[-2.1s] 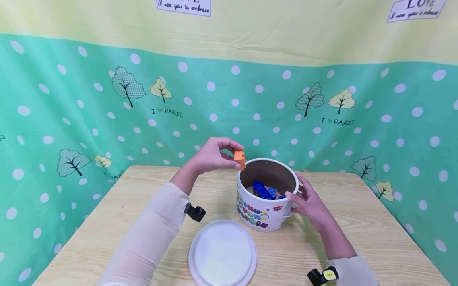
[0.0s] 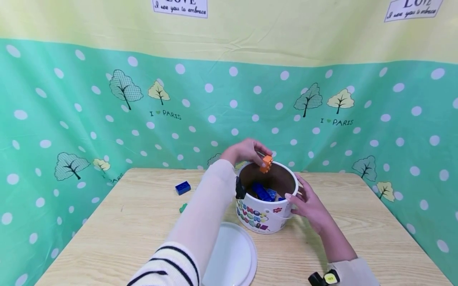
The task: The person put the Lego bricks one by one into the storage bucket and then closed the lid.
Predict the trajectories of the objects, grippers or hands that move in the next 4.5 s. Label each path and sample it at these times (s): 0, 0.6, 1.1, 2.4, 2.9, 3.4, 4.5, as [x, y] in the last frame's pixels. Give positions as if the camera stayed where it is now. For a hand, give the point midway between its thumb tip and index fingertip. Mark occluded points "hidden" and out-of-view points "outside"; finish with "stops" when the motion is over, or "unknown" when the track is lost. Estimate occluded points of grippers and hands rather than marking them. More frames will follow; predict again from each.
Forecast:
orange Lego brick: [266, 164] [278, 193] stops
left hand: [266, 161] [258, 156] [244, 161] [204, 181] [193, 186] [183, 192] [183, 209]

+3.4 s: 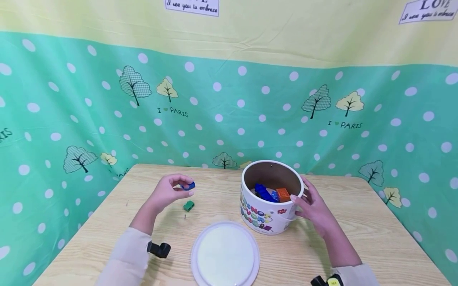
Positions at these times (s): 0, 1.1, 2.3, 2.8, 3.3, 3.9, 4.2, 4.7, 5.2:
green Lego brick: [189, 206] [189, 206] [200, 202] [213, 192] [222, 186] [240, 176] [250, 171] [262, 164] [273, 164]
left hand: [189, 189] [187, 207] [198, 204] [212, 193] [222, 187] [239, 177] [248, 171] [261, 165] [270, 164]

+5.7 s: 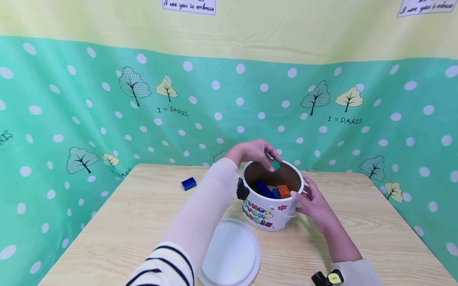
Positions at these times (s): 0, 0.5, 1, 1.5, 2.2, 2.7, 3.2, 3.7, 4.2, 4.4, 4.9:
green Lego brick: [275, 164] [269, 187] stops
blue Lego brick: [189, 184] [189, 184] [189, 184] [189, 184] [189, 184] [189, 184] [189, 184] [187, 185] [195, 181] [198, 179] [205, 175]
left hand: [275, 167] [271, 164] [263, 161] [249, 171] [213, 175] [191, 178] [184, 184] [184, 185] [192, 182] [196, 180] [202, 177]

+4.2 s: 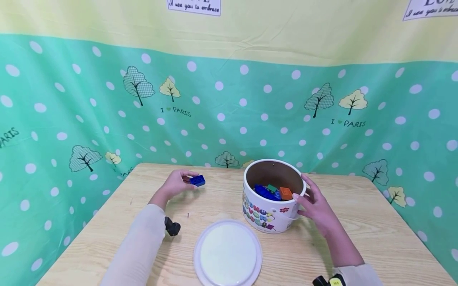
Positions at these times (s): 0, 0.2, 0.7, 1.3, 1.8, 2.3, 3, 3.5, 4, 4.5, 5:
blue Lego brick: [198, 181] [201, 178] [208, 175] [218, 168] [228, 164] [243, 164] [266, 158] [275, 157] [273, 168] [259, 186] [259, 186]
left hand: [194, 183] [198, 180] [205, 177] [215, 170] [225, 167] [240, 166] [264, 159] [272, 156] [272, 163] [269, 161] [260, 158]

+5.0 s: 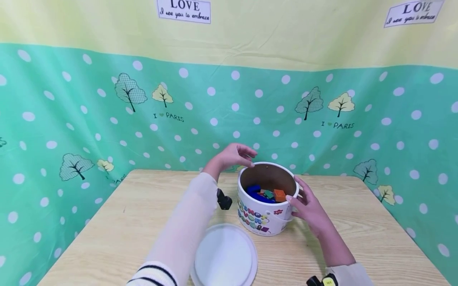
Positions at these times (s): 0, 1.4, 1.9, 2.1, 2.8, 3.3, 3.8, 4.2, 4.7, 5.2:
round white bucket lid: [223, 257] [223, 257] [223, 257] [223, 257] [223, 257] [223, 257] [221, 258] [219, 250] [214, 241] [216, 226]
left hand: [253, 161] [210, 186] [200, 197] [195, 202] [188, 237] [191, 246] [194, 244] [190, 234] [185, 225] [184, 212]
right hand: [290, 186] [298, 198] [296, 215] [291, 224] [264, 248] [254, 251] [252, 250] [248, 242] [244, 237] [248, 229]

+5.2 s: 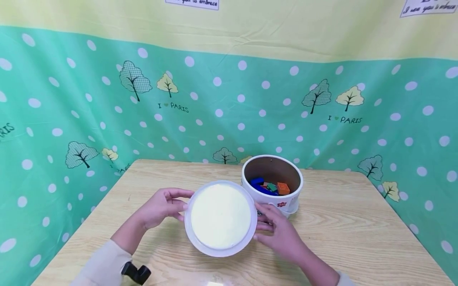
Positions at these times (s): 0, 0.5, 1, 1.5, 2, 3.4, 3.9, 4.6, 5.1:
round white bucket lid: [220, 218] [223, 210] [228, 202] [233, 187] [238, 184] [271, 168] [274, 172] [273, 175] [274, 176]
left hand: [188, 203] [188, 193] [190, 189] [193, 186] [201, 176] [239, 167] [245, 171] [245, 174] [246, 177]
right hand: [251, 221] [257, 212] [263, 206] [269, 202] [274, 190] [299, 167] [299, 174] [297, 176] [297, 178]

